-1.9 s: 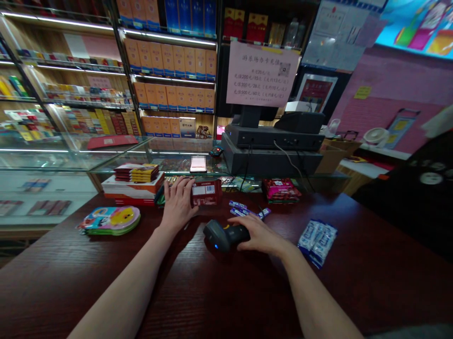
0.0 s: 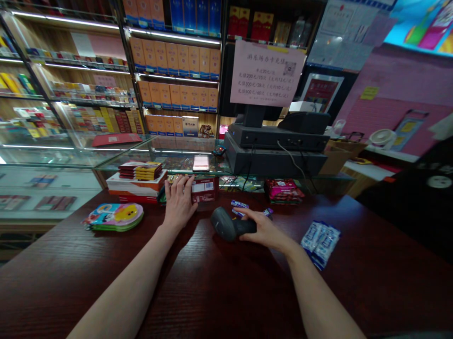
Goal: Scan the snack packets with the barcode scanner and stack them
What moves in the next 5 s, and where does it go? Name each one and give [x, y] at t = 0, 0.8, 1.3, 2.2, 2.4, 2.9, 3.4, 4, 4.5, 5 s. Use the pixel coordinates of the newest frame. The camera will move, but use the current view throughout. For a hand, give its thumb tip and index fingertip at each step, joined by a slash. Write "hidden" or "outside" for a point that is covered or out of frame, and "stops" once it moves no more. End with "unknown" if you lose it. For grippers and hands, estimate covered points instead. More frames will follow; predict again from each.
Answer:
green and brown snack packet: [202, 190] [206, 191] [219, 196] [227, 201] [228, 200] [229, 196] [230, 198] [228, 196] [227, 195] [230, 194]
black barcode scanner: [231, 224] [226, 235] stops
left hand: [194, 200]/[193, 177] [197, 201]/[197, 178] [206, 202]/[210, 179] [215, 209]/[217, 181] [216, 207]/[216, 182] [211, 197]/[210, 197] [206, 197]/[213, 198] [205, 197]/[211, 197] [204, 197]/[210, 195] [207, 199]/[215, 190]
right hand: [240, 238]/[234, 210] [238, 250]/[231, 226] [244, 207]/[243, 196] [239, 206]/[241, 204] [240, 206]/[242, 204] [244, 203]/[247, 202] [246, 204]/[246, 200] [251, 204]/[245, 196] [240, 215]/[242, 193] [243, 211]/[246, 191]

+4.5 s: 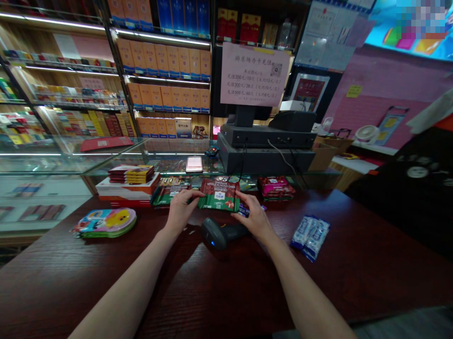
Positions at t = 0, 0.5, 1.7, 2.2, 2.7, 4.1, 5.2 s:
green and brown snack packet: [220, 195] [223, 193] [197, 191] [181, 191] [175, 191] stops
left hand: [197, 198]/[203, 196] [200, 200]/[208, 191] [182, 206]/[185, 192] [164, 204]/[168, 192] [157, 204]/[162, 191] [155, 204]/[160, 196] [168, 203]/[172, 201]
right hand: [234, 213]/[235, 192] [236, 210]/[238, 190] [210, 208]/[210, 188] [193, 206]/[193, 187] [186, 204]/[186, 186] [184, 205]/[184, 190] [202, 200]/[198, 196]

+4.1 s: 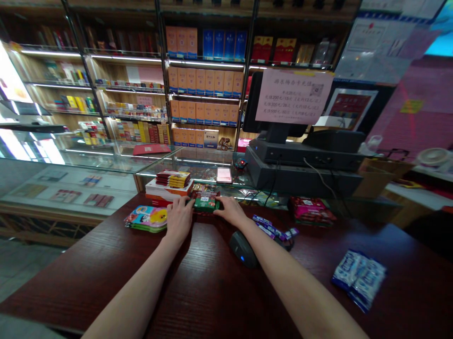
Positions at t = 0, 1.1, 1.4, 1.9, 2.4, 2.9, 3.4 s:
left hand: [191, 208]/[195, 201] [203, 209]/[205, 207] [213, 210]/[216, 209] [240, 211]/[243, 208] [272, 216]/[278, 212] [299, 227]/[304, 207] [304, 230]/[302, 208]
right hand: [214, 213]/[214, 199] [232, 211]/[229, 206] [247, 218]/[243, 213] [278, 223]/[273, 218] [309, 225]/[304, 219] [335, 226]/[331, 218] [328, 222]/[327, 212]

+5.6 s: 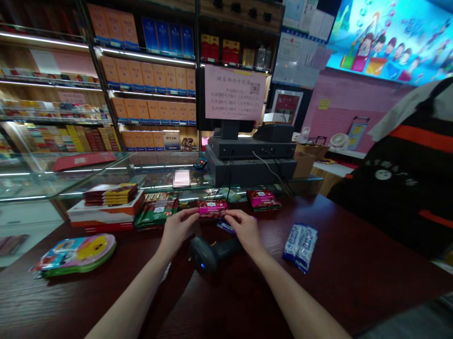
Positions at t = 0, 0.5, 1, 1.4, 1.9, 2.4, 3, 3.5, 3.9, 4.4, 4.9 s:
pink and brown snack packet: [212, 207] [212, 206] [212, 207] [213, 207] [215, 210] [214, 213] [214, 216] [214, 217] [214, 217] [210, 219] [209, 218]
left hand: [200, 214]/[199, 211] [202, 219]/[199, 211] [200, 223]/[201, 208] [201, 223]/[201, 208] [199, 223]/[202, 209] [192, 219]/[200, 213] [194, 214]/[195, 214] [194, 212]/[191, 194] [200, 230]/[194, 195] [197, 228]/[199, 199] [195, 227]/[200, 201]
right hand: [227, 216]/[223, 214] [228, 217]/[228, 207] [228, 224]/[226, 205] [236, 220]/[226, 207] [238, 218]/[230, 212] [236, 217]/[230, 213] [231, 212]/[234, 215] [232, 210]/[232, 215] [230, 208]/[230, 214] [225, 211]/[227, 217] [225, 212]/[227, 218]

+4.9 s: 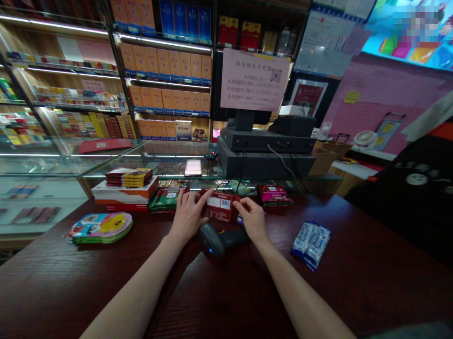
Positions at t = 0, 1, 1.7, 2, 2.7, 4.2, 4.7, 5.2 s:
black barcode scanner: [220, 240] [220, 240] [220, 240] [219, 240] [223, 223] [225, 227] [222, 236] [223, 237]
pink and brown snack packet: [219, 207] [213, 201] [197, 193] [196, 193] [196, 194] [197, 195] [198, 196] [203, 197]
left hand: [205, 214]/[212, 189] [200, 211]/[205, 187] [189, 205]/[187, 181] [188, 204]/[185, 181] [187, 205]/[185, 182] [187, 207]/[188, 183] [189, 208]/[189, 183] [192, 208]/[194, 184]
right hand: [235, 202]/[236, 209] [235, 202]/[233, 196] [233, 245]/[228, 212] [232, 254]/[221, 219] [230, 236]/[225, 214] [233, 241]/[229, 213] [232, 250]/[225, 227] [231, 244]/[226, 223]

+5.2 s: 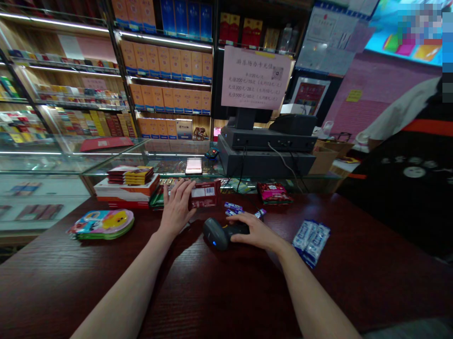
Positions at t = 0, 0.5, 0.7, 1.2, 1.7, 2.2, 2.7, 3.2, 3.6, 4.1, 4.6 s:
pink and brown snack packet: [203, 195] [214, 199] [217, 200] [220, 202] [221, 201] [221, 199] [220, 200] [221, 199] [222, 200] [223, 197] [222, 194]
left hand: [193, 206]/[194, 182] [200, 208]/[205, 184] [203, 209]/[209, 187] [203, 209]/[210, 186] [208, 211]/[211, 185] [206, 204]/[201, 180] [203, 202]/[203, 202] [200, 203]/[204, 200] [201, 202]/[206, 199] [201, 201]/[207, 194] [205, 208]/[209, 193]
right hand: [231, 241]/[226, 221] [235, 206]/[235, 195] [230, 208]/[231, 196] [231, 205]/[234, 204] [233, 205]/[235, 204] [234, 204]/[237, 203] [236, 203]/[237, 202] [238, 204]/[239, 204] [245, 205]/[239, 203] [234, 219]/[238, 199] [235, 214]/[236, 196]

